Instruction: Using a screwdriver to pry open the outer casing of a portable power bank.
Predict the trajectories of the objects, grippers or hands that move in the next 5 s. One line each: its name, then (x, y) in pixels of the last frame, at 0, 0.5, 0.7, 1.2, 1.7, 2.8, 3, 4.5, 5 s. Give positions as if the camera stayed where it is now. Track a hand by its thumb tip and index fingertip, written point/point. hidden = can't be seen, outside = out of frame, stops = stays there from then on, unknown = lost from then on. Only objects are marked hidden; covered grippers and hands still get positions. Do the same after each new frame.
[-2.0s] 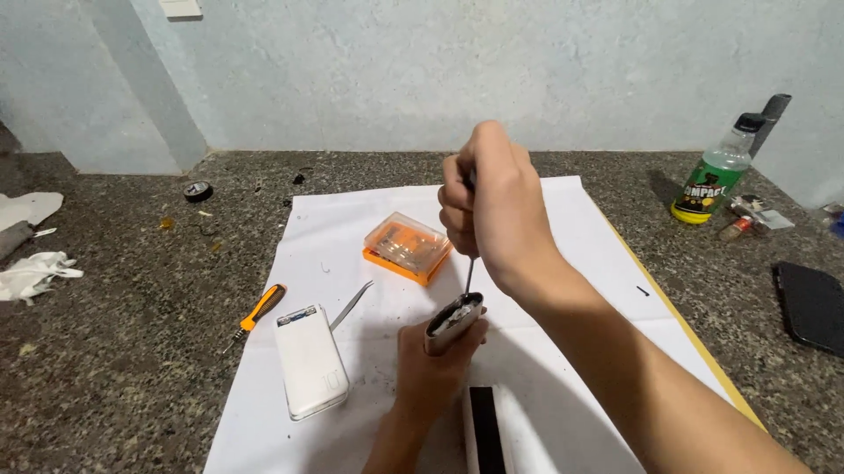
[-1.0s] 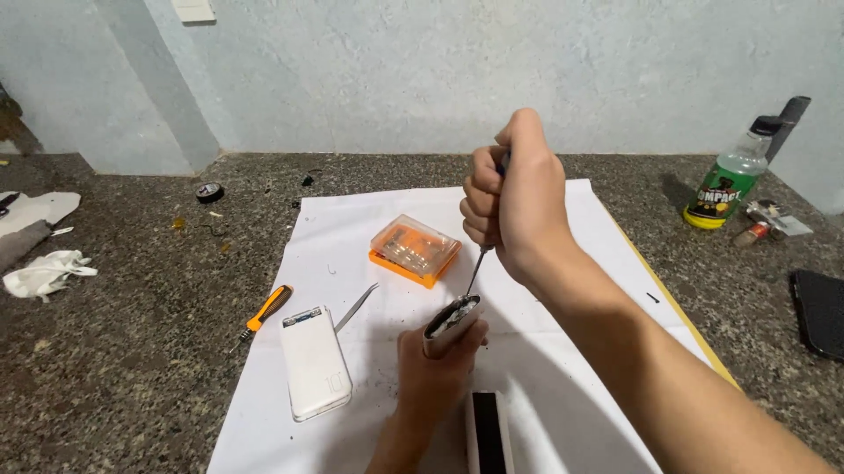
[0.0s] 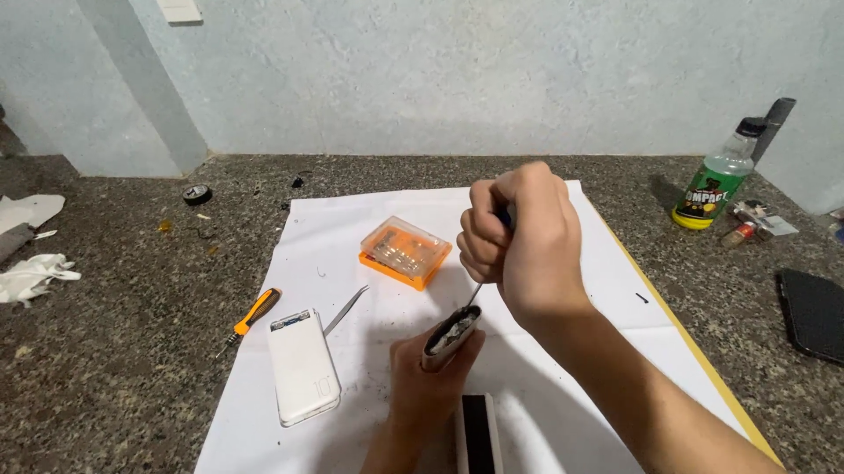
white power bank with an open black end: (451, 337) (465, 358) (464, 350) (442, 348) (453, 344) (447, 340) (448, 340) (452, 335) (443, 328)
blue-handled screwdriver: (491, 261) (533, 280) (606, 254) (537, 241) (524, 246) (524, 249) (510, 248) (531, 229) (534, 231)
left hand: (477, 334)/(465, 351) (491, 351)/(487, 339) (485, 348)/(482, 331) (464, 330)/(454, 308) (468, 329)/(462, 308) (471, 321)/(462, 306) (471, 321)/(466, 308) (473, 323)/(466, 305) (467, 316)/(460, 315)
right hand: (497, 193)/(518, 235) (557, 195)/(568, 249) (690, 158)/(678, 240) (594, 181)/(596, 242) (556, 193)/(560, 242) (566, 204)/(566, 251) (554, 199)/(555, 247) (550, 179)/(540, 230) (546, 182)/(539, 233)

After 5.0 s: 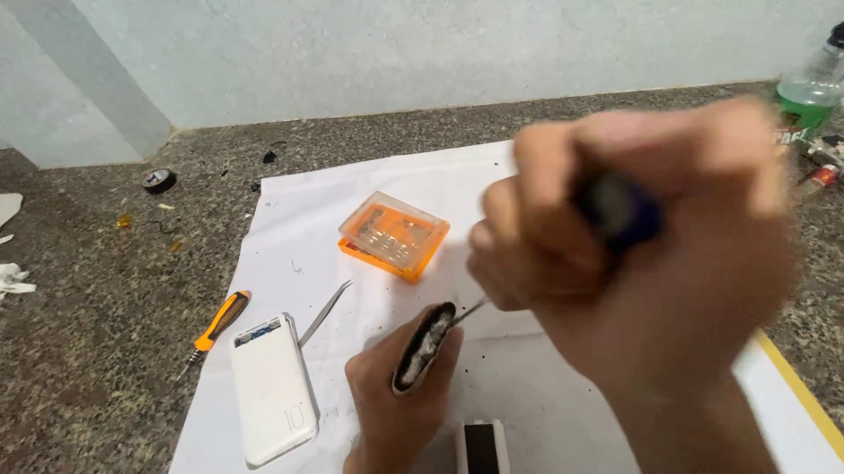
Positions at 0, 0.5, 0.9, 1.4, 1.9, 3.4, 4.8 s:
blue-handled screwdriver: (538, 266) (548, 273) (572, 269) (532, 270) (510, 272) (539, 270) (504, 275)
right hand: (562, 162)/(549, 261) (569, 153)/(564, 250) (556, 158)/(556, 243) (576, 153)/(572, 250) (590, 151)/(558, 244) (574, 164)/(566, 256) (564, 169)/(565, 259)

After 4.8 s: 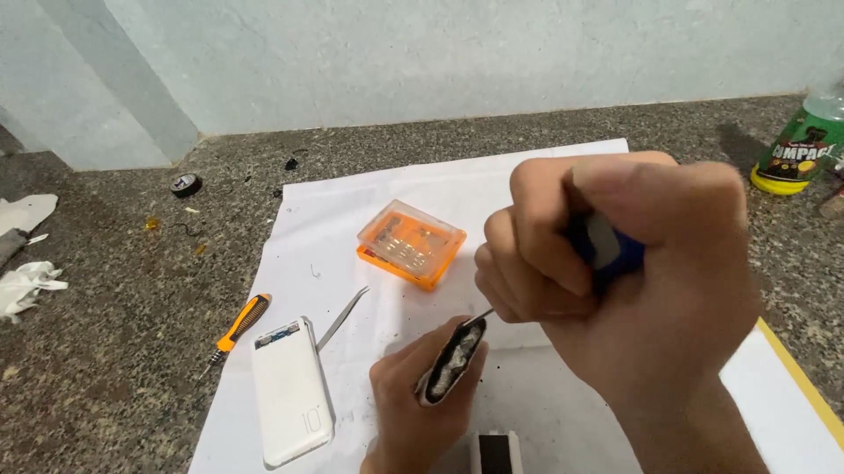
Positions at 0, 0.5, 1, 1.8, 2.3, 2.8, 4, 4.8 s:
blue-handled screwdriver: (541, 284) (540, 284) (563, 283) (498, 287) (581, 286) (550, 277) (566, 288) (575, 294)
right hand: (601, 188)/(598, 271) (585, 178)/(578, 267) (601, 184)/(580, 264) (536, 200)/(536, 275) (612, 188)/(604, 270) (577, 170)/(565, 258) (578, 182)/(551, 258) (549, 196)/(599, 261)

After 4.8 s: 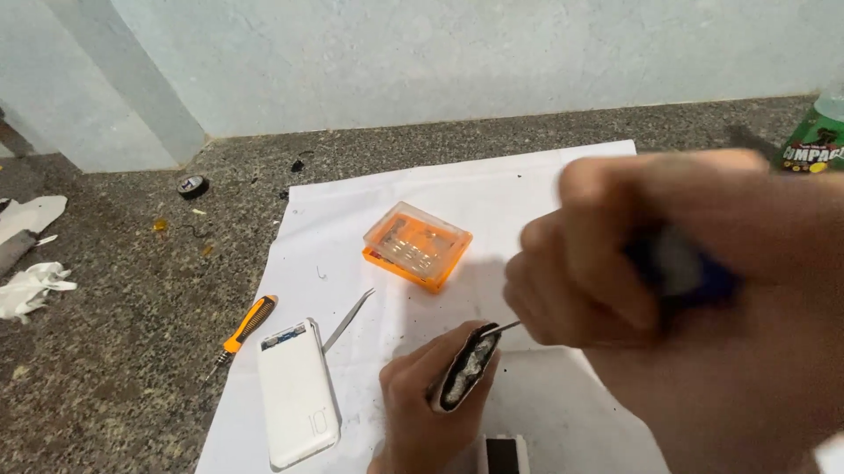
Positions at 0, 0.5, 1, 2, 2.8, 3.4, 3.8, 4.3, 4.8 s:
white power bank with an open black end: (467, 369) (461, 366) (457, 361) (460, 367) (434, 348) (419, 332) (418, 343) (406, 348) (430, 356)
blue-handled screwdriver: (587, 299) (546, 293) (559, 297) (542, 293) (489, 221) (400, 240) (406, 244) (393, 274) (491, 255)
left hand: (491, 354)/(486, 332) (487, 349)/(479, 333) (486, 348)/(480, 333) (488, 352)/(481, 330) (471, 336)/(456, 355) (459, 323)/(459, 324) (455, 349)/(459, 364) (449, 339)/(450, 369) (467, 351)/(471, 355)
right hand: (560, 199)/(611, 266) (563, 202)/(578, 284) (566, 196)/(581, 289) (558, 195)/(584, 285) (502, 98)/(532, 175) (354, 96)/(395, 175) (385, 96)/(430, 174) (377, 143)/(412, 226) (522, 125)/(539, 212)

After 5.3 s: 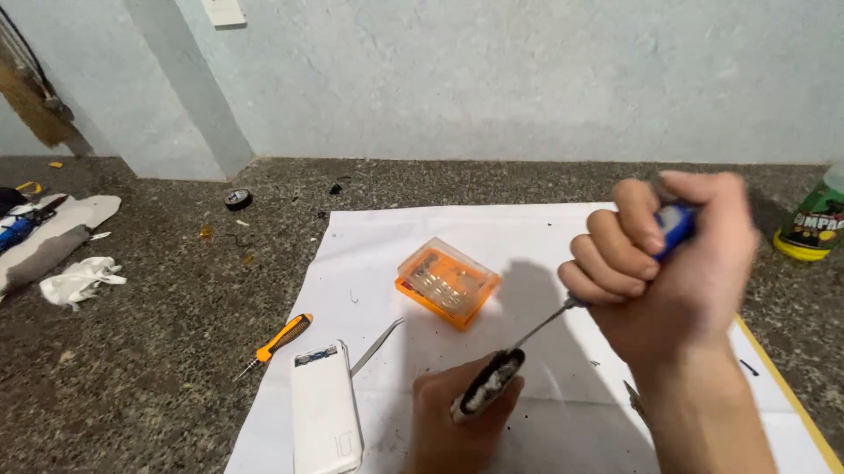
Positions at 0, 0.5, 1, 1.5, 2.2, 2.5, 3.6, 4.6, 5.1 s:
white power bank with an open black end: (488, 384) (484, 388) (478, 386) (487, 391) (480, 387) (482, 397) (459, 364) stops
blue-handled screwdriver: (604, 279) (625, 285) (598, 299) (592, 324) (595, 286) (581, 328) (495, 281) (500, 305) (525, 330)
left hand: (514, 380)/(497, 401) (514, 376)/(500, 399) (516, 375)/(505, 386) (528, 383)/(498, 395) (520, 381)/(518, 376) (525, 387)/(493, 411) (501, 360)/(499, 371) (502, 359)/(500, 385) (503, 357)/(497, 392)
right hand: (665, 176)/(665, 246) (698, 186)/(684, 261) (643, 223)/(629, 294) (572, 296)/(616, 347) (640, 202)/(641, 262) (590, 261)/(612, 325) (494, 175)/(511, 247) (493, 230)/(525, 282) (538, 273)/(556, 331)

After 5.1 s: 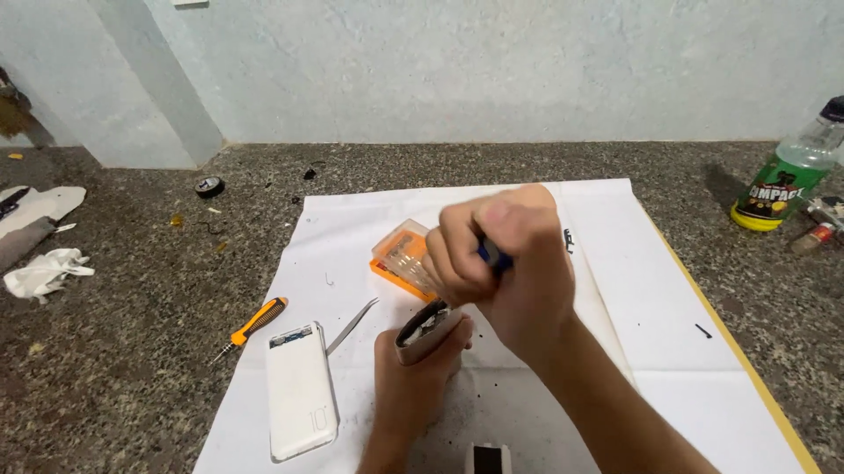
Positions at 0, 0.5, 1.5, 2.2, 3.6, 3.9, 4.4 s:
white power bank with an open black end: (427, 333) (444, 345) (452, 358) (461, 363) (433, 344) (421, 330) (425, 334)
blue-handled screwdriver: (468, 280) (508, 297) (553, 262) (567, 269) (515, 280) (491, 267) (543, 251)
left hand: (469, 323)/(463, 355) (479, 334)/(452, 371) (488, 347)/(479, 352) (495, 354)/(489, 344) (474, 341)/(466, 355) (460, 322)/(462, 327) (465, 328)/(466, 323)
right hand: (478, 225)/(498, 282) (530, 243)/(547, 304) (601, 182)/(614, 220) (637, 193)/(619, 263) (535, 210)/(530, 284) (514, 207)/(508, 271) (611, 185)/(588, 242)

